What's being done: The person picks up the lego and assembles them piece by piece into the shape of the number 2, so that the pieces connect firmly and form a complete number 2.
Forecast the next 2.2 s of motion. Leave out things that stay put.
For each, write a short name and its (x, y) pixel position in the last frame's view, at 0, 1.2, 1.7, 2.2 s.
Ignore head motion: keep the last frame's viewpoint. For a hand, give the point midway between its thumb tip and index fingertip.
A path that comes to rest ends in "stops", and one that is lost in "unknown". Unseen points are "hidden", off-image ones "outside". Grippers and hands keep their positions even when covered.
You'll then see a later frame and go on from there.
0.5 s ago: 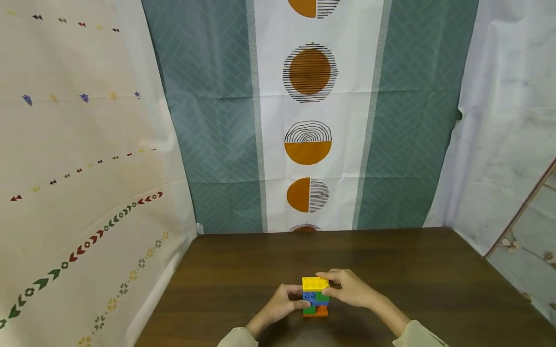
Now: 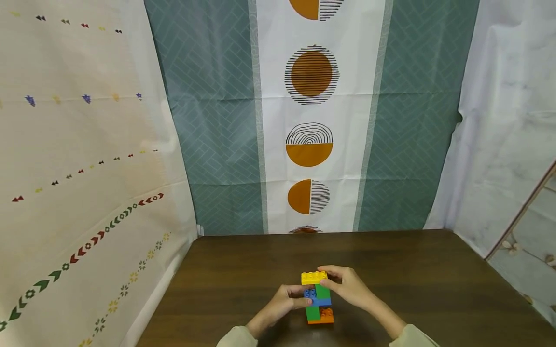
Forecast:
multicolored lego number 2: (318, 298) (319, 281) (316, 277) (315, 284)
right hand: (317, 275) (323, 257) (320, 265) (318, 274)

